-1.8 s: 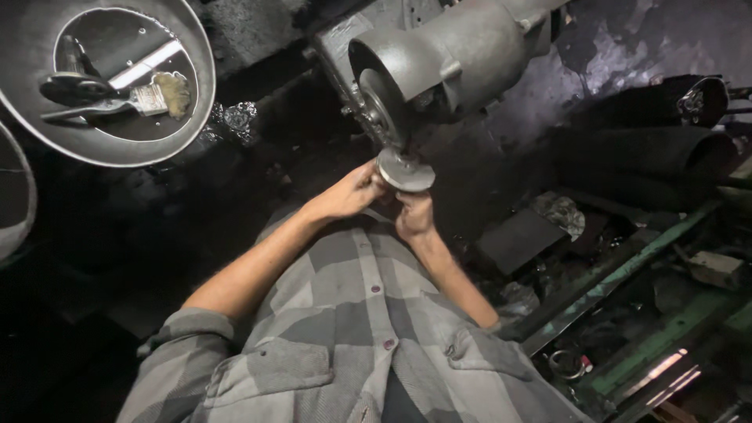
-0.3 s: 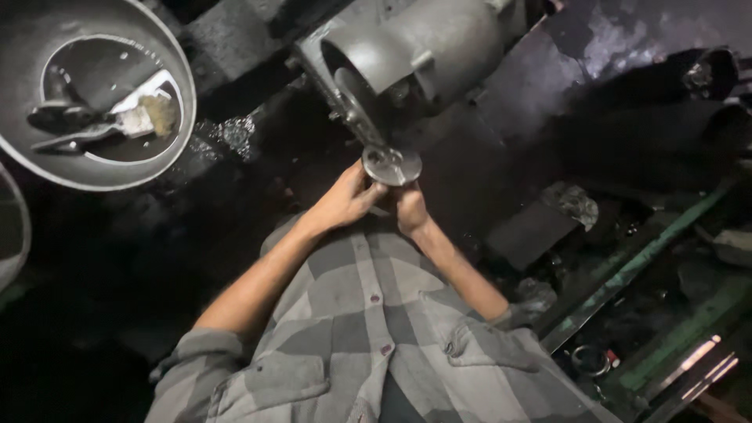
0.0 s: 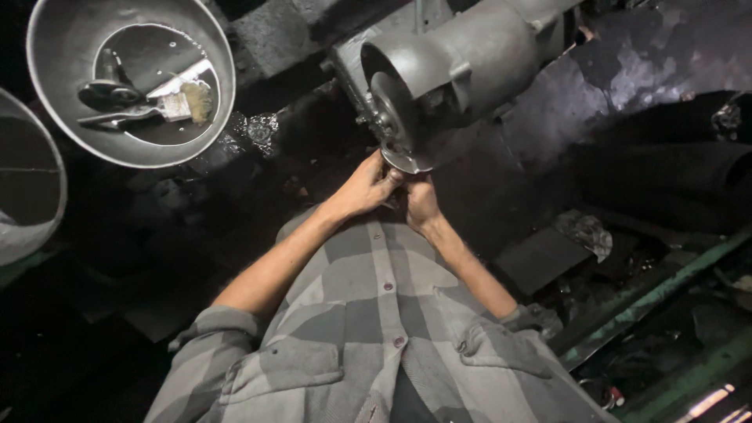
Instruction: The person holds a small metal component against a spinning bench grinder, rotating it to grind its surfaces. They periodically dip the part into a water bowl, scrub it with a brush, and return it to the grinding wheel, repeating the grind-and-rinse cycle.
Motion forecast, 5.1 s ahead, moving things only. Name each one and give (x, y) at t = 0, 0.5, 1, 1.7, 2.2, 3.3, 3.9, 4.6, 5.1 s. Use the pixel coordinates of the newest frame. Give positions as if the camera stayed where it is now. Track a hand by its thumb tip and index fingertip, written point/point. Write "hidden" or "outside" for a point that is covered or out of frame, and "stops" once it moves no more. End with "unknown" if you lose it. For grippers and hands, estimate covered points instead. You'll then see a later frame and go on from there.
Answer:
metal disc with shaft: (405, 161) (427, 193) (411, 156) (423, 175) (430, 208) (395, 155) (391, 164) (388, 160) (395, 165)
left hand: (404, 171)/(405, 155) (406, 218)/(421, 176) (393, 163)/(399, 163) (402, 170)/(409, 167) (396, 199)/(407, 192) (374, 160)/(385, 161) (371, 175)/(368, 162) (384, 168)/(377, 153) (392, 174)/(386, 156)
right hand: (397, 171)/(389, 158) (420, 205)/(423, 177) (430, 166)/(412, 149) (424, 188)/(425, 157) (422, 211)/(427, 185) (385, 171)/(399, 162) (401, 171)/(388, 188) (401, 162)/(399, 180) (408, 172)/(400, 189)

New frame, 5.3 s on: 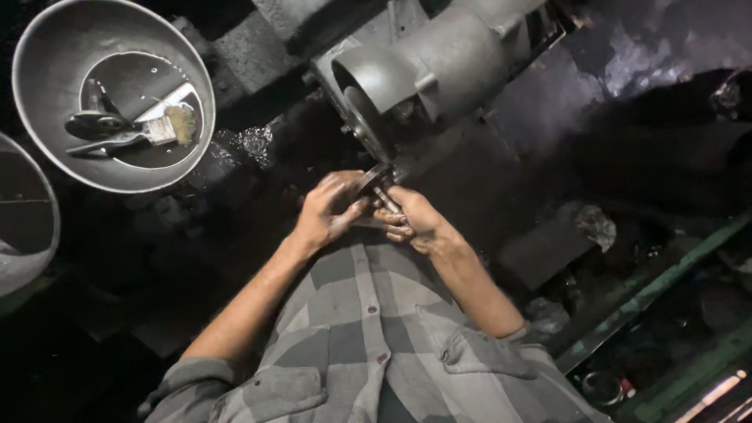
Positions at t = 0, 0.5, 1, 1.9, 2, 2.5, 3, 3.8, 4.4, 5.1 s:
metal disc with shaft: (374, 181) (370, 171) (377, 172) (367, 166) (371, 165) (366, 162) (371, 170) (371, 166) (374, 168) (374, 177)
left hand: (362, 198)/(361, 177) (366, 180)/(364, 165) (377, 177)/(375, 164) (361, 180)/(358, 167) (365, 178)/(361, 169) (362, 169)/(353, 168) (372, 171)/(362, 170) (366, 180)/(366, 167) (371, 172)/(362, 176) (367, 188)/(367, 177)
right hand: (389, 189)/(377, 209) (389, 174)/(381, 193) (395, 174)/(390, 190) (387, 170)/(376, 189) (390, 169)/(385, 191) (383, 167)/(376, 188) (389, 174)/(383, 194) (387, 171)/(385, 193) (392, 171)/(383, 190) (392, 180)/(381, 201)

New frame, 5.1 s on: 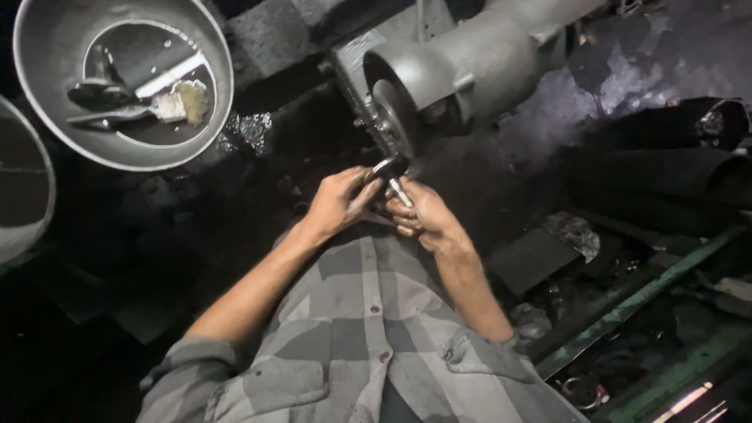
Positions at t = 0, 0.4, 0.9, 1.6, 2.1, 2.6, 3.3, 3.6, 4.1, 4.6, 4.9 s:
left hand: (380, 183)/(380, 172) (387, 172)/(381, 169) (392, 166)/(380, 167) (379, 180)/(372, 179) (388, 169)/(374, 172) (383, 200)/(382, 183) (380, 169)/(372, 166) (387, 173)/(379, 166) (372, 195)/(374, 179) (376, 169)/(367, 171) (388, 167)/(382, 165)

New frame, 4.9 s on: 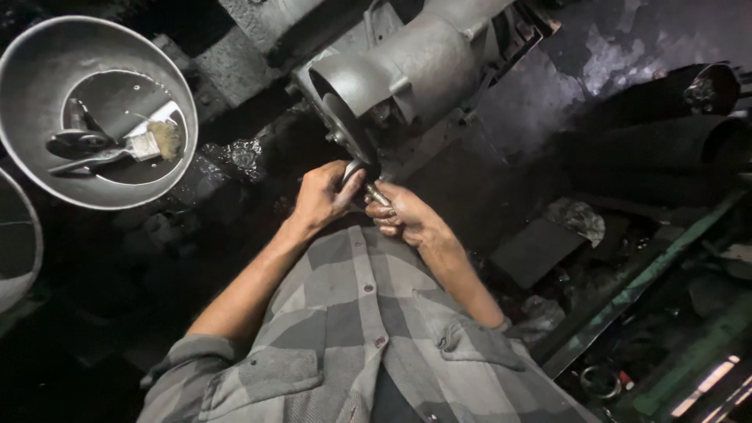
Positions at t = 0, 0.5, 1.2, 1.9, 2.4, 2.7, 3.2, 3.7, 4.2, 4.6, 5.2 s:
metal disc with shaft: (358, 176) (351, 189) (359, 177) (355, 181) (363, 177) (359, 186) (366, 179) (379, 191) (364, 165) stops
left hand: (361, 174)/(356, 173) (347, 208)/(346, 187) (357, 175)/(347, 180) (346, 197)/(346, 182) (364, 175)/(348, 180) (351, 208)/(347, 188) (360, 177)/(348, 178) (364, 193)/(376, 184) (340, 143)/(365, 146) (335, 139)/(362, 140) (340, 142)/(362, 147)
right hand: (378, 180)/(371, 201) (374, 194)/(364, 218) (379, 182)/(372, 202) (378, 185)/(368, 205) (377, 181)/(378, 200) (380, 191)/(371, 213) (380, 183)/(377, 196) (389, 185)/(389, 181) (379, 170)/(379, 167) (375, 163)/(374, 152) (375, 166)/(376, 152)

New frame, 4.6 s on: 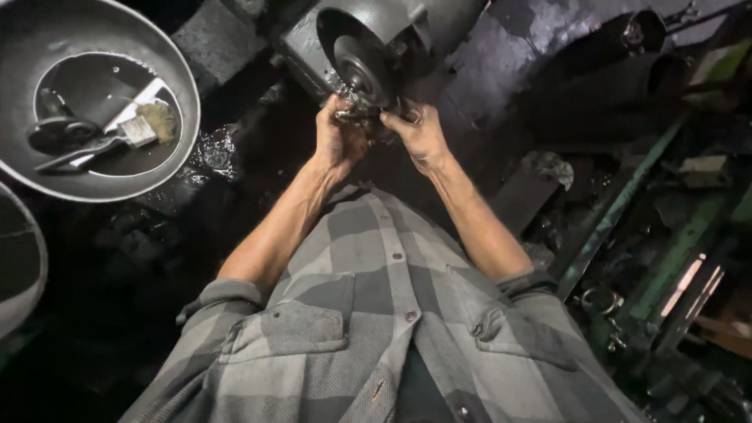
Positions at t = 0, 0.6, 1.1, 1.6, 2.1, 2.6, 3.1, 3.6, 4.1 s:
metal disc with shaft: (374, 115) (370, 119) (370, 110) (365, 111) (367, 118) (389, 139) (377, 121) stops
left hand: (341, 97)/(367, 95) (344, 101)/(365, 105) (348, 100)/(368, 106) (348, 99)/(370, 108) (344, 103)/(366, 110) (391, 158)/(385, 143) (357, 119)/(379, 117) (353, 115)/(375, 123) (351, 109)/(369, 118)
right hand: (383, 118)/(379, 108) (380, 123)/(379, 110) (383, 124)/(378, 117) (380, 123)/(376, 109) (381, 117)/(377, 103) (403, 143)/(389, 125) (391, 121)/(385, 115) (385, 128)/(381, 120) (389, 129)/(389, 115)

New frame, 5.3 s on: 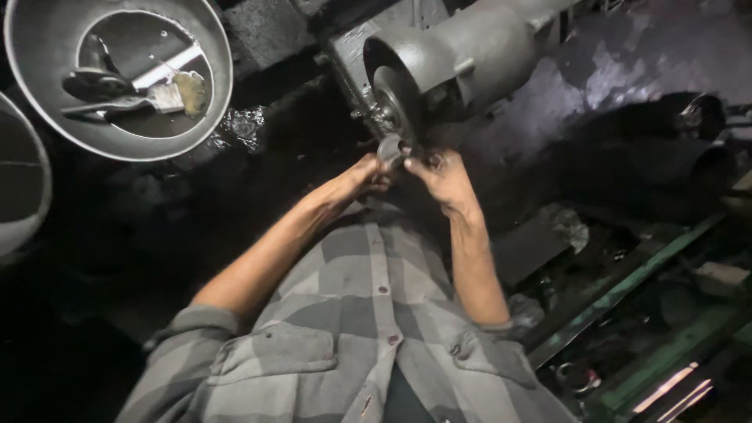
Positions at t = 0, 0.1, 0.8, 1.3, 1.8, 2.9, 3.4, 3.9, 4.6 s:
metal disc with shaft: (395, 153) (402, 162) (397, 148) (414, 163) (396, 145) (392, 147) (393, 149) (398, 153) (393, 156)
left hand: (383, 160)/(393, 161) (397, 177)/(395, 162) (377, 140)/(406, 149) (394, 149)/(413, 145) (379, 143)/(395, 145) (371, 126)/(395, 139) (371, 119)/(399, 131) (371, 135)/(395, 146) (388, 158)/(400, 154)
right hand: (407, 165)/(411, 163) (416, 174)/(416, 158) (410, 149)/(407, 142) (427, 159)/(426, 146) (409, 151)/(406, 143) (401, 150)/(402, 134) (403, 169)/(410, 154) (403, 172)/(400, 160) (413, 162)/(410, 152)

